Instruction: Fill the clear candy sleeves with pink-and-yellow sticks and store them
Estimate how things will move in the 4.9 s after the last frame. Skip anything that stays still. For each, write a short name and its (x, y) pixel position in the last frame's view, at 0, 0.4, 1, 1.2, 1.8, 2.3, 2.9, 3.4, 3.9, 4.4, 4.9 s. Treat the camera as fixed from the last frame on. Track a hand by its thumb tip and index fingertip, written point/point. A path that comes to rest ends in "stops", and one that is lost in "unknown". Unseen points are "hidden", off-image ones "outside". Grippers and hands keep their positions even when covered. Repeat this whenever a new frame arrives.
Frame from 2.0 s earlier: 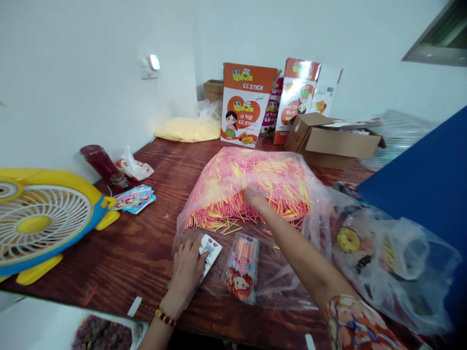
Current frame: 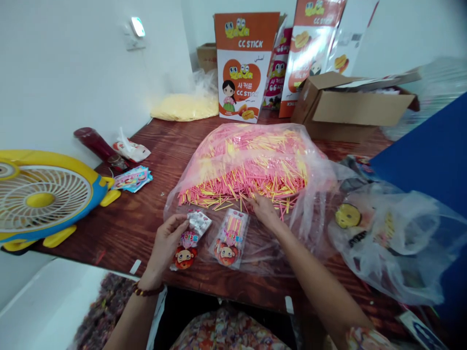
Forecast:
clear candy sleeve with cartoon girl: (188, 244) (201, 249) (218, 249) (218, 250) (221, 242) (220, 241) (225, 234) (217, 226) (218, 223) (222, 227) (226, 239)
bunch of pink and yellow sticks: (252, 198) (253, 206) (236, 210) (233, 212) (248, 201) (241, 204) (229, 216) (223, 217) (220, 217) (225, 214) (229, 226)
left hand: (191, 222)/(190, 219) (209, 228)/(205, 228) (225, 227)/(221, 233) (223, 229)/(219, 235) (224, 228)/(226, 237) (223, 224)/(226, 231) (226, 217)/(228, 217) (212, 213)/(216, 208) (210, 214)/(216, 207) (218, 214)/(221, 207) (229, 232)/(227, 236)
right hand: (248, 198)/(249, 204) (248, 206)/(246, 209) (235, 214)/(233, 218) (231, 216)/(230, 220) (244, 192)/(241, 192) (236, 198)/(229, 201) (226, 196)/(216, 203) (252, 175)/(236, 178) (225, 216)/(221, 218) (232, 207)/(233, 212) (236, 223)/(239, 228)

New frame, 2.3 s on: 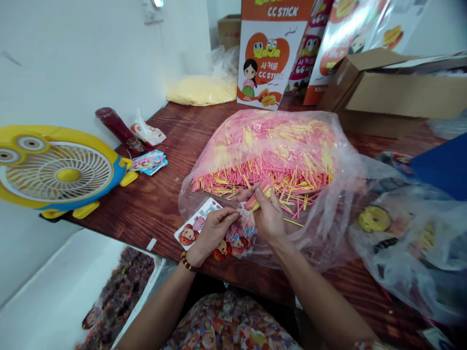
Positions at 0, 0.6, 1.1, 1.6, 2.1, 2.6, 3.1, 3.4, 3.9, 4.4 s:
clear candy sleeve with cartoon girl: (233, 230) (234, 225) (217, 222) (220, 220) (230, 222) (239, 232) (249, 229) stops
bunch of pink and yellow sticks: (259, 195) (247, 206) (239, 206) (236, 207) (241, 204) (244, 216) (248, 217) stops
left hand: (239, 213)/(241, 221) (243, 207)/(244, 208) (229, 202)/(233, 197) (227, 202)/(234, 196) (235, 203)/(239, 196) (243, 223)/(241, 226) (235, 227)/(237, 214) (234, 225)/(236, 213) (222, 213)/(222, 206) (208, 208)/(204, 200)
right hand: (256, 188)/(248, 191) (247, 186)/(235, 191) (283, 164)/(262, 166) (244, 206)/(239, 207) (250, 198)/(251, 202) (252, 214)/(254, 219) (270, 211)/(271, 208) (285, 206)/(285, 200) (282, 190)/(281, 189) (276, 185)/(274, 184)

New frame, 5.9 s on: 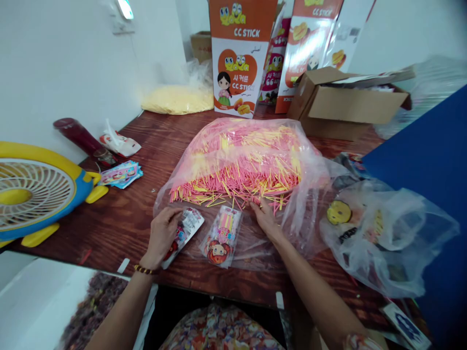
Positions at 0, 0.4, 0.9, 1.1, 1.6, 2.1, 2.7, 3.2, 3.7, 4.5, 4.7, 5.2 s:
clear candy sleeve with cartoon girl: (177, 234) (174, 239) (212, 236) (211, 239) (217, 233) (219, 230) (217, 222) (213, 213) (212, 203) (212, 224) (214, 230) (223, 238)
bunch of pink and yellow sticks: (255, 200) (257, 201) (239, 199) (230, 202) (245, 190) (241, 191) (227, 196) (217, 202) (214, 199) (215, 208) (218, 216) (226, 227)
left hand: (180, 214)/(184, 212) (177, 211)/(179, 207) (223, 213)/(219, 217) (222, 214)/(218, 221) (220, 215)/(221, 224) (222, 215)/(223, 223) (221, 206)/(223, 209) (213, 198)/(218, 198) (210, 196)/(215, 193) (218, 216)/(218, 216) (219, 224)/(219, 226) (206, 226)/(207, 217)
right hand: (251, 203)/(249, 202) (252, 201)/(252, 200) (233, 203)/(232, 206) (224, 208)/(226, 211) (243, 182)/(240, 184) (237, 184)/(235, 186) (224, 192)/(221, 186) (224, 201)/(221, 197) (223, 194)/(221, 196) (220, 206)/(223, 207) (224, 213)/(227, 218) (250, 201)/(250, 206)

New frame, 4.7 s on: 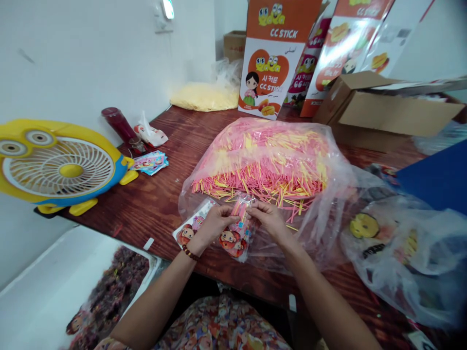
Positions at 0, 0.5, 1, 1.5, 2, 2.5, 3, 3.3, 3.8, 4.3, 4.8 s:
clear candy sleeve with cartoon girl: (235, 224) (245, 234) stops
clear candy sleeve with cartoon girl: (193, 225) (193, 225) (193, 225) (198, 224) (201, 225) (213, 227) (209, 227) (207, 227) (208, 227) (212, 228) (214, 228)
bunch of pink and yellow sticks: (239, 211) (244, 223) stops
bunch of pink and yellow sticks: hidden hidden hidden hidden (262, 174) (275, 201) (276, 196) (270, 197) (277, 197) (277, 206) (278, 211)
left hand: (241, 218)/(239, 220) (226, 219)/(228, 210) (208, 212)/(203, 203) (206, 205)/(205, 204) (211, 206)/(207, 206) (218, 208)/(215, 208) (215, 210)/(210, 209) (214, 210)/(210, 209) (214, 209)/(210, 208) (217, 210)/(212, 209) (219, 210)/(215, 210)
right hand: (247, 208)/(248, 214) (271, 201)/(270, 206) (260, 170)/(260, 171) (257, 169)/(258, 168) (257, 172)/(257, 178) (271, 202)/(269, 201) (274, 198)/(270, 197) (271, 204)/(264, 200) (272, 194)/(274, 199) (272, 202)/(270, 203) (275, 199)/(273, 203)

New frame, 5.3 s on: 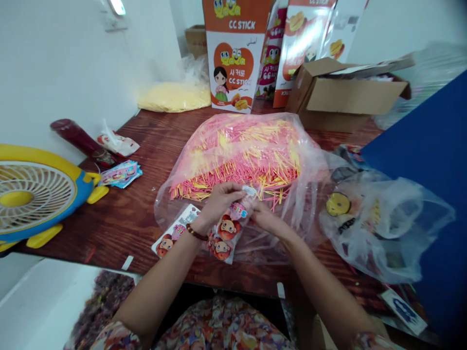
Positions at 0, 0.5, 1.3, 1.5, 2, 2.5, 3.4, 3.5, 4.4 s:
clear candy sleeve with cartoon girl: (235, 214) (237, 218) (201, 239) (201, 240) (210, 244) (213, 233) (212, 225) (211, 224) (204, 223)
bunch of pink and yellow sticks: (252, 208) (256, 215) (252, 212) (255, 208) (225, 207) (238, 190) (216, 201) (213, 202) (206, 206)
left hand: (248, 195)/(245, 195) (252, 201)/(250, 201) (206, 215)/(202, 215) (209, 216)/(205, 217) (219, 221)/(216, 226) (214, 220)/(215, 227) (212, 209)/(215, 209) (212, 207)/(215, 206) (197, 203)/(203, 200)
right hand: (240, 210)/(243, 210) (252, 199)/(249, 199) (247, 211)/(245, 213) (250, 206)/(247, 205) (224, 209)/(223, 213) (235, 183)/(232, 182) (217, 186)/(206, 187) (214, 186)/(203, 189) (216, 168)/(203, 166)

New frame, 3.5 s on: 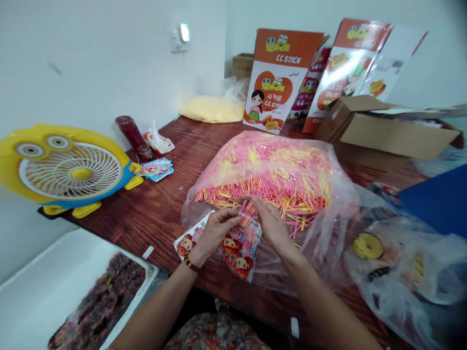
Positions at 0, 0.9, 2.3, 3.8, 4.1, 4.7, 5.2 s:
clear candy sleeve with cartoon girl: (239, 234) (232, 231) (236, 242) (236, 230) (234, 232) (241, 241) (244, 243)
bunch of pink and yellow sticks: (247, 213) (236, 215) (239, 225) (238, 215) (237, 218) (246, 230) (250, 234)
left hand: (242, 218)/(243, 217) (229, 211)/(233, 209) (229, 224)/(237, 216) (242, 225)/(239, 225) (242, 227)/(237, 226) (247, 238)/(242, 238) (252, 246)/(246, 246)
right hand: (251, 199)/(238, 198) (263, 183)/(247, 179) (241, 216)/(243, 221) (239, 218)/(242, 223) unknown

